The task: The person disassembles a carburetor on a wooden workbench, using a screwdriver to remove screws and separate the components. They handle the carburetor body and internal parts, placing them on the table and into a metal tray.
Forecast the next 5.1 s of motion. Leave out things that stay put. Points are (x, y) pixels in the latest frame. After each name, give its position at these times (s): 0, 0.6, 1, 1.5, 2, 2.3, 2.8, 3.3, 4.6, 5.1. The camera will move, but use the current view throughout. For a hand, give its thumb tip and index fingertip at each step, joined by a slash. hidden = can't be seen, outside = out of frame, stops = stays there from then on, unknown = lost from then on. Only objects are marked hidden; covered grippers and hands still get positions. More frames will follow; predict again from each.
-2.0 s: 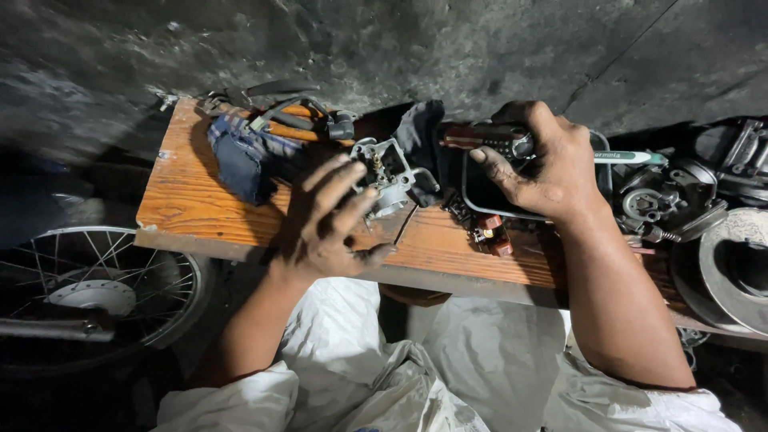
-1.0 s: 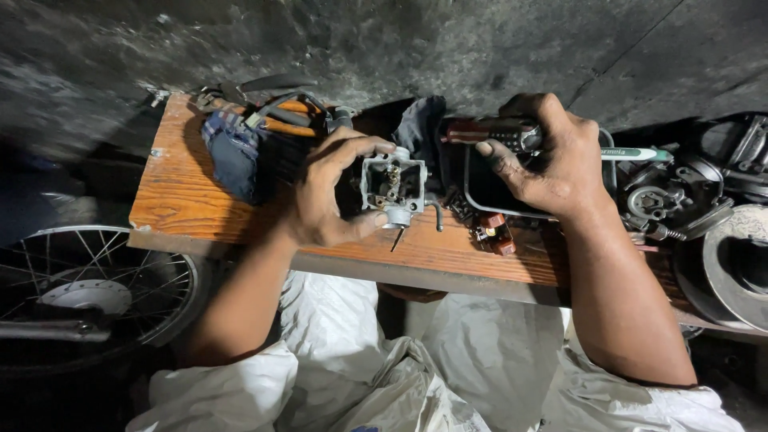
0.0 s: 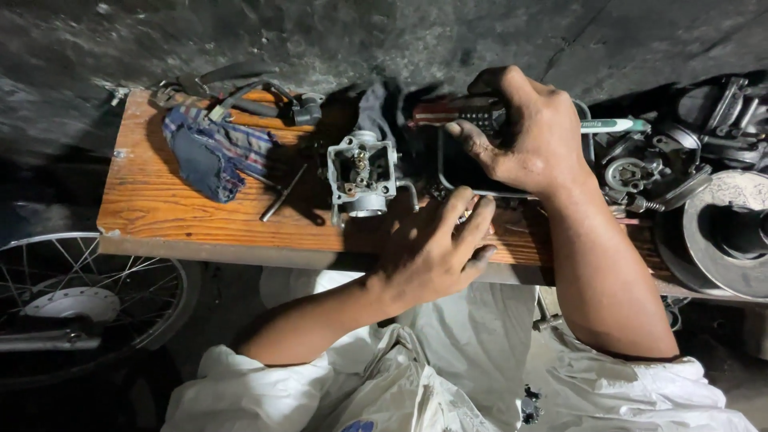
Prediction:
red-brown carburetor float: (473, 220) (479, 224) (476, 222) (493, 240) (503, 233) (454, 181) (387, 160) (372, 193) (336, 194) (350, 185)
stars-and-stripes screwdriver: (451, 115) (439, 119) (437, 120) (440, 124) (437, 131) (436, 132) (433, 134) (391, 143) stops
left hand: (494, 243)/(487, 202) (488, 231)/(473, 194) (482, 227)/(472, 200) (496, 253)/(490, 214) (504, 247)/(501, 183) (463, 186)/(447, 135) (406, 174)/(369, 125) (384, 207)/(354, 169) (326, 226)/(332, 185) (316, 211)/(342, 156)
right hand: (454, 125)/(484, 95) (444, 137)/(469, 105) (441, 144)/(469, 110) (444, 146)/(474, 115) (440, 148)/(478, 128) (449, 172)/(474, 135) (444, 154)/(476, 118) (424, 213)/(435, 148) (379, 217)/(390, 159) (388, 199)/(399, 164)

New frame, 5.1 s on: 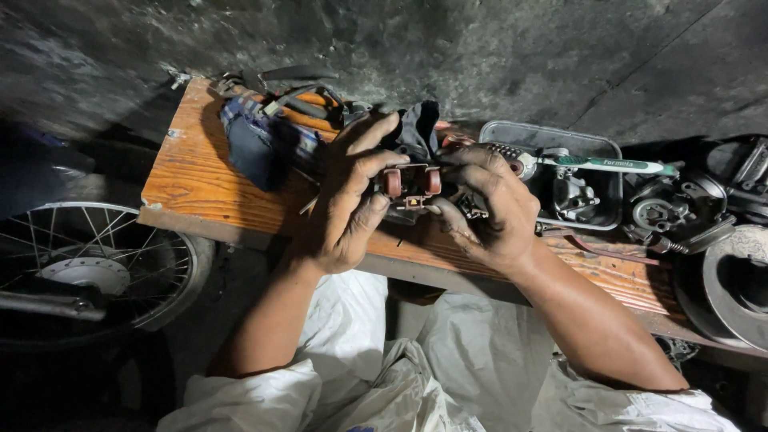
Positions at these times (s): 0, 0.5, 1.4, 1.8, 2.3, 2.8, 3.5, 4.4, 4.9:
silver carburetor body: (408, 206) (408, 206) (408, 206) (408, 206) (408, 206) (408, 206) (402, 185) (405, 181) (407, 182)
left hand: (380, 203)/(405, 158) (377, 189)/(404, 148) (389, 194)/(401, 143) (390, 192)/(400, 139) (391, 191)/(400, 139) (379, 184)/(402, 145) (382, 184)/(403, 150) (404, 186)/(401, 158) (403, 185)/(404, 160)
right hand: (438, 204)/(453, 173) (436, 197)/(447, 172) (430, 190)/(439, 166) (430, 189)/(438, 168) (433, 189)/(439, 172) (445, 197)/(436, 189) (439, 215)/(433, 204) (433, 216)/(423, 194) (438, 222)/(437, 190)

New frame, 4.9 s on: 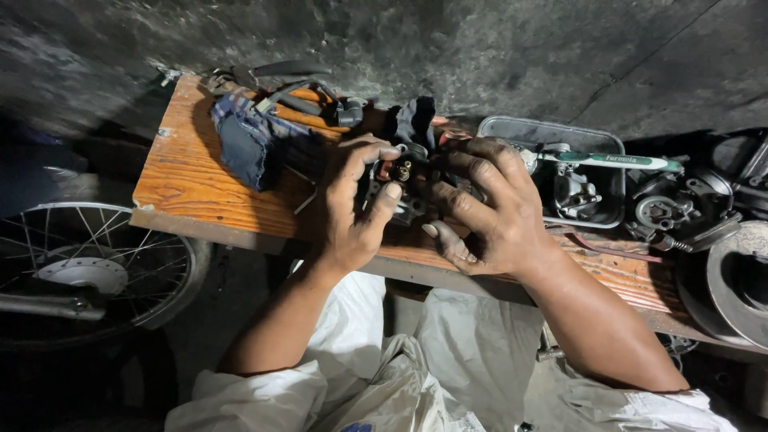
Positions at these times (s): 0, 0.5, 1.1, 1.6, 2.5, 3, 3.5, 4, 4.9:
silver carburetor body: (402, 182) (400, 182) (391, 175) (386, 166) stops
red-brown carburetor float: (400, 173) (401, 175) (390, 170) (384, 160) (383, 167) stops
stars-and-stripes screwdriver: (468, 143) (468, 143) (468, 143) (468, 143) (681, 68) (637, 84) (600, 71) (587, 90) (606, 78)
left hand: (398, 185)/(398, 159) (398, 189)/(392, 156) (390, 191)/(351, 142) (387, 176)/(356, 135) (522, 286)/(528, 281) (535, 245)/(519, 253) (542, 263)/(528, 273) (545, 258)/(528, 268) (538, 267)/(517, 283)
right hand: (433, 224)/(433, 191) (448, 214)/(449, 183) (547, 126)/(560, 114) (508, 182)/(509, 133) (743, 93)/(749, 58) (629, 118)/(656, 91) (608, 105)/(624, 86) (601, 113)/(606, 99) (638, 108)/(637, 98)

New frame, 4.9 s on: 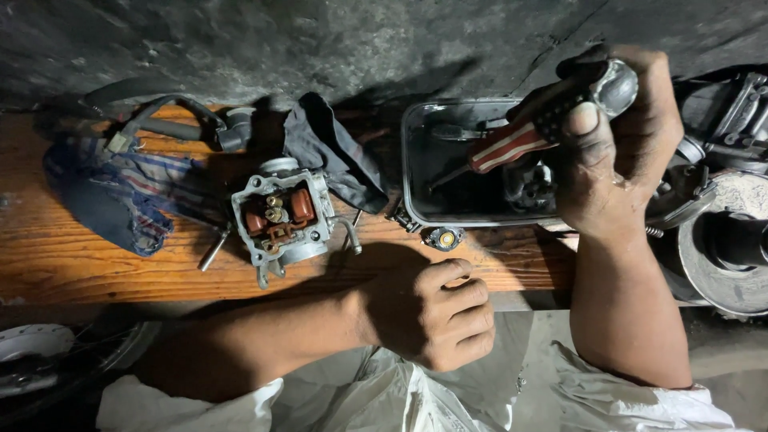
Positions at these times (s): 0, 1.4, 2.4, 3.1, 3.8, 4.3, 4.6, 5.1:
stars-and-stripes screwdriver: (522, 137) (657, 123) (646, 125) (583, 149) (474, 192) (419, 199) (427, 206) (435, 216)
small screw: hidden (475, 172) (471, 188) hidden hidden hidden hidden hidden
left hand: (488, 309)/(468, 325) (479, 202)/(466, 156) (470, 197)/(467, 183) (484, 242)/(482, 222) (297, 370)/(291, 337) (209, 281)/(210, 260) (222, 275)/(227, 260) (229, 273)/(238, 259)
right hand: (585, 114)/(584, 80) outside/(757, 54) outside/(753, 58) (695, 127)/(695, 88) (574, 240)/(600, 152) (514, 247)/(534, 154) (522, 254)/(540, 155) (529, 256)/(546, 160)

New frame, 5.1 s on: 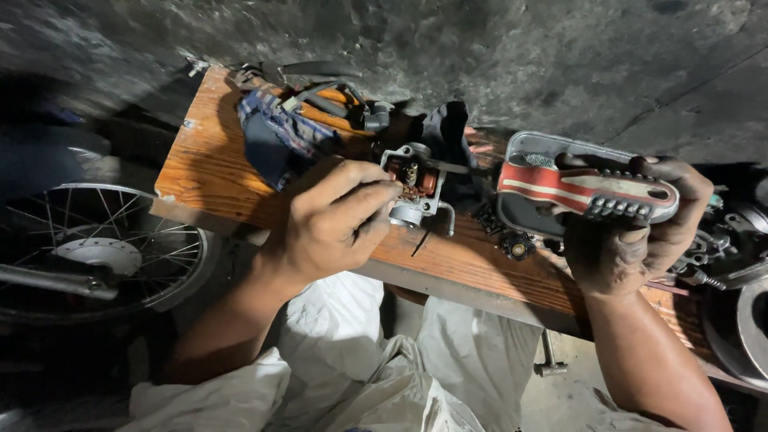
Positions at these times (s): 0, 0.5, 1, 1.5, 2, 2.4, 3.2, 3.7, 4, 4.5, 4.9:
silver carburetor body: (413, 185) (411, 186) (414, 190) (413, 188) (414, 187) (414, 188) (417, 186) (430, 183) (430, 184) (422, 184) (420, 185)
red-brown carburetor float: (414, 181) (414, 182) (420, 186) (416, 184) (416, 184) (416, 184) (419, 180) (432, 180) (432, 179) (422, 181) (420, 183)
stars-and-stripes screwdriver: (558, 190) (588, 155) (447, 124) (461, 100) (459, 102) (451, 106) (453, 104) (479, 110) (477, 109) (453, 108) (448, 113)
left hand: (383, 197)/(398, 187) (384, 198)/(394, 181) (381, 206)/(386, 187) (388, 210)/(386, 184) (389, 209)/(386, 184) (391, 209)/(386, 185) (398, 207)/(390, 181) (409, 211)/(404, 181) (411, 208)/(406, 178) (415, 212)/(391, 179) (423, 220)/(396, 136)
right hand: (633, 228)/(651, 173) (706, 146)/(698, 101) (493, 111)/(487, 9) (532, 48)/outside (518, 65)/(516, 6) (501, 78)/(500, 10) (495, 95)/outside (515, 118)/outside (506, 120)/outside (470, 135)/outside (453, 145)/(509, 9)

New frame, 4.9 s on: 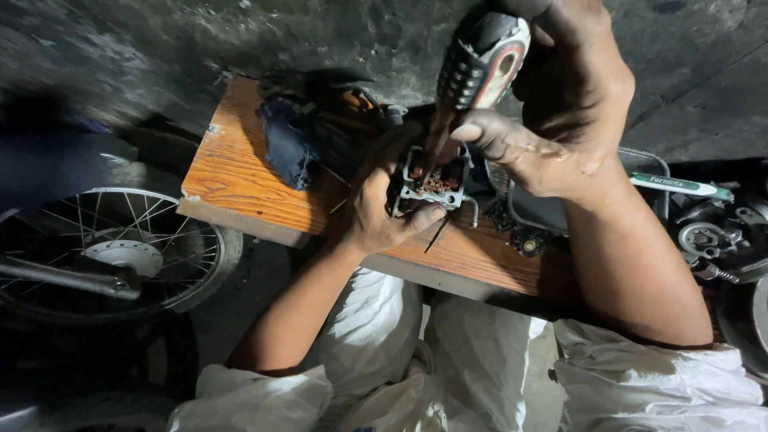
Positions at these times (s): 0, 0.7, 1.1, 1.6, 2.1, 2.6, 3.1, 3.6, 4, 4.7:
stars-and-stripes screwdriver: (462, 102) (485, 105) (487, 100) (491, 101) (496, 109) (495, 115) (496, 116) (498, 115) (495, 116) (503, 111)
left hand: (437, 211)/(411, 132) (441, 213)/(409, 178) (446, 212)/(413, 182) (448, 213)/(412, 157) (453, 219)/(420, 165) (452, 221)/(417, 160) (452, 223)/(416, 159) (453, 217)/(417, 170) stops
right hand: (467, 131)/(517, 5) (488, 128)/(545, 4) (540, 102)/outside (540, 89)/outside (543, 105)/outside (520, 121)/(540, 7) (510, 117)/(535, 18) (505, 125)/(540, 13) (522, 117)/(536, 17) (539, 103)/(548, 9)

